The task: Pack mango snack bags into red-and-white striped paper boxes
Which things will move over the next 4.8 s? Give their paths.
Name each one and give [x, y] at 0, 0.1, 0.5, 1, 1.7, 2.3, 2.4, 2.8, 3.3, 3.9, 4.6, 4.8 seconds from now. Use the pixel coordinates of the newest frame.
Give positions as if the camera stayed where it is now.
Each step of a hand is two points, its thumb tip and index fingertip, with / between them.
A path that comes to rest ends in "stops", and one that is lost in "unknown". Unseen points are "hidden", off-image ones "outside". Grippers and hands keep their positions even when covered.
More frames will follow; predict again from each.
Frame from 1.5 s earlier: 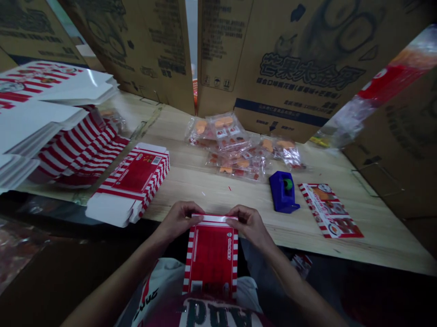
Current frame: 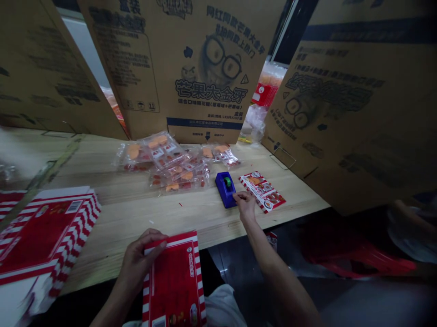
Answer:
red-and-white striped paper box: [173, 283] [172, 283] [178, 285] [188, 287] [182, 271] [209, 225] [216, 221] [238, 209] [269, 193] stops
red-and-white striped paper box: [38, 236] [38, 236] [38, 236] [38, 236] [38, 236] [38, 236] [38, 236] [36, 243] [30, 227] [166, 237] [170, 272] [170, 278]
left hand: [167, 242]/[166, 242] [167, 242]/[166, 242] [172, 241]/[172, 241] [182, 242]/[184, 242] [163, 243]/[168, 241] [174, 255]/[163, 221] [160, 243]/[147, 214] [81, 237]/[25, 228] [65, 250]/outside [148, 242]/[144, 244] [151, 243]/[152, 225] [150, 239]/[151, 239]

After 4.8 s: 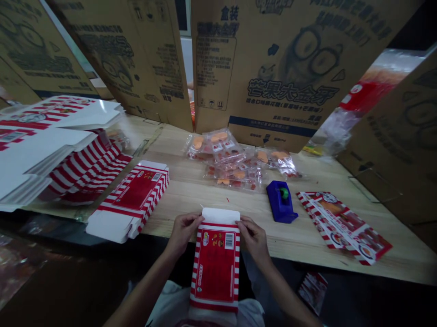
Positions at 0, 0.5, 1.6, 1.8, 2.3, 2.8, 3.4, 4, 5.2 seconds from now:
red-and-white striped paper box: [216, 263] [217, 268] [219, 271] [225, 270] [222, 253] [195, 260] [189, 268] [196, 248] [194, 218]
left hand: [205, 221]/[204, 221] [210, 224]/[210, 227] [209, 229]/[210, 233] [213, 229]/[212, 229] [212, 212]/[210, 207] [224, 219]/[221, 218] [223, 229]/[222, 228] [199, 201]/[199, 198] [202, 241]/[208, 204]
right hand: [238, 225]/[235, 226] [235, 228]/[233, 230] [262, 226]/[260, 219] [294, 210]/[295, 212] [296, 221]/[294, 224] unknown

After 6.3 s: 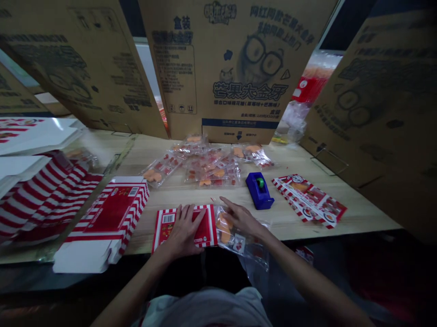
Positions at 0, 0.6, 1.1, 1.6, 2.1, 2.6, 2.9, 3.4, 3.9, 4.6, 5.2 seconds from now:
red-and-white striped paper box: [187, 228] [188, 229] [187, 229] [182, 221] [206, 255] [206, 272] [205, 275] [204, 276] [205, 276] [212, 273] [209, 274]
clear mango snack bag: [241, 236] [239, 229] [235, 229] [208, 203] hidden hidden hidden hidden hidden hidden hidden
left hand: [199, 246]/[203, 210] [199, 249]/[205, 212] [199, 254]/[205, 213] [204, 229]/[190, 200] [195, 234]/[187, 212] [195, 238]/[193, 242] [192, 237]/[190, 228] [190, 237]/[191, 237] [195, 240]/[196, 241] [198, 235]/[196, 240] [197, 234]/[196, 240]
right hand: [225, 215]/[221, 198] [220, 219]/[214, 221] [259, 226]/[260, 217] [211, 224]/[218, 214] [224, 221]/[225, 209] [222, 234]/[224, 240] [219, 236]/[216, 231] [214, 232]/[214, 232] [217, 238]/[217, 240] [269, 194]/[269, 197] [271, 208]/[270, 211]

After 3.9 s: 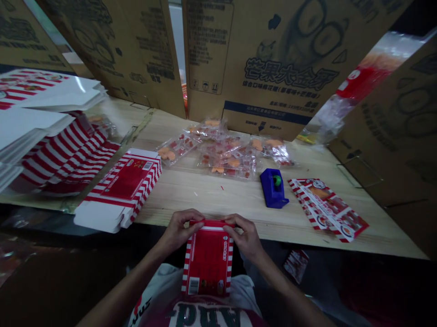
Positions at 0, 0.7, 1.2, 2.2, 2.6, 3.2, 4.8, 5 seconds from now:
red-and-white striped paper box: [208, 258] [217, 259] [213, 258] [216, 263] [211, 240] [193, 198] [348, 205] [348, 205]
red-and-white striped paper box: [123, 183] [123, 183] [123, 183] [123, 183] [123, 183] [123, 183] [128, 156] [200, 173]
left hand: [204, 223]/[204, 224] [207, 219]/[204, 223] [206, 219]/[204, 223] [213, 227]/[212, 232] [194, 213]/[194, 215] [186, 198]/[184, 185] [145, 177]/[119, 136] [194, 203]/[180, 153]
right hand: [225, 226]/[225, 228] [286, 194]/[285, 197] [285, 208]/[283, 211] [222, 237]/[220, 231] [237, 197]/[242, 205] [243, 219]/[243, 216] [267, 197]/[269, 182] [220, 205]/[219, 181]

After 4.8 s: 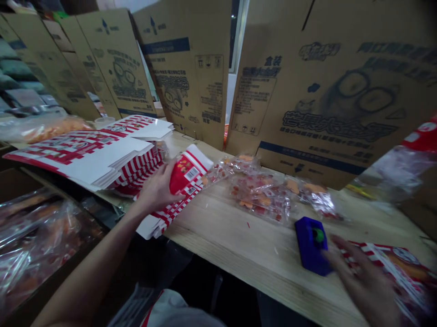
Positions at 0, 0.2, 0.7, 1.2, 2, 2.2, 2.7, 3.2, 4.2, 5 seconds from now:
red-and-white striped paper box: [179, 177] [232, 204] [249, 237] [233, 269] [223, 281] [223, 285] [222, 290] [226, 288] [226, 289] [223, 285]
left hand: [184, 195]/[176, 161] [221, 231]/[219, 183] [242, 249]/[232, 206] [228, 239]/[229, 228] [220, 237]/[220, 231] [221, 241]/[224, 234] [220, 247]/[223, 247] [226, 244]/[225, 249] [230, 250]/[227, 245] [242, 241]/[241, 238]
right hand: [300, 249]/[304, 232] [245, 241]/[247, 216] [247, 246]/[248, 237] [245, 264]/[241, 256] [251, 253]/[251, 241] [248, 255]/[248, 248] [246, 259]/[246, 259] [252, 256]/[253, 261] [331, 262]/[322, 261] [269, 254]/[271, 262]

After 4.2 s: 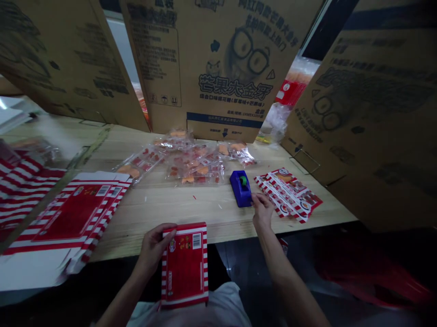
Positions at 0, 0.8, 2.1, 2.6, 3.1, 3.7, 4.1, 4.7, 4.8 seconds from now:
red-and-white striped paper box: [185, 264] [174, 270] [178, 234] [174, 234] [166, 238] [146, 254] [149, 252] [153, 247] [154, 247]
clear mango snack bag: [197, 163] [197, 163] [192, 161] [199, 161] [206, 161] [211, 214] [208, 222] [212, 221] [211, 219]
left hand: [178, 231]/[176, 227] [181, 219]/[182, 216] [148, 229]/[142, 221] [179, 270]/[197, 215] [174, 262]/[183, 215] [163, 264]/[159, 223] [170, 261]/[164, 223] [173, 257]/[167, 219] [174, 258]/[167, 218]
right hand: [252, 195]/[249, 197] [207, 216]/[211, 221] [197, 155]/[201, 157] unknown

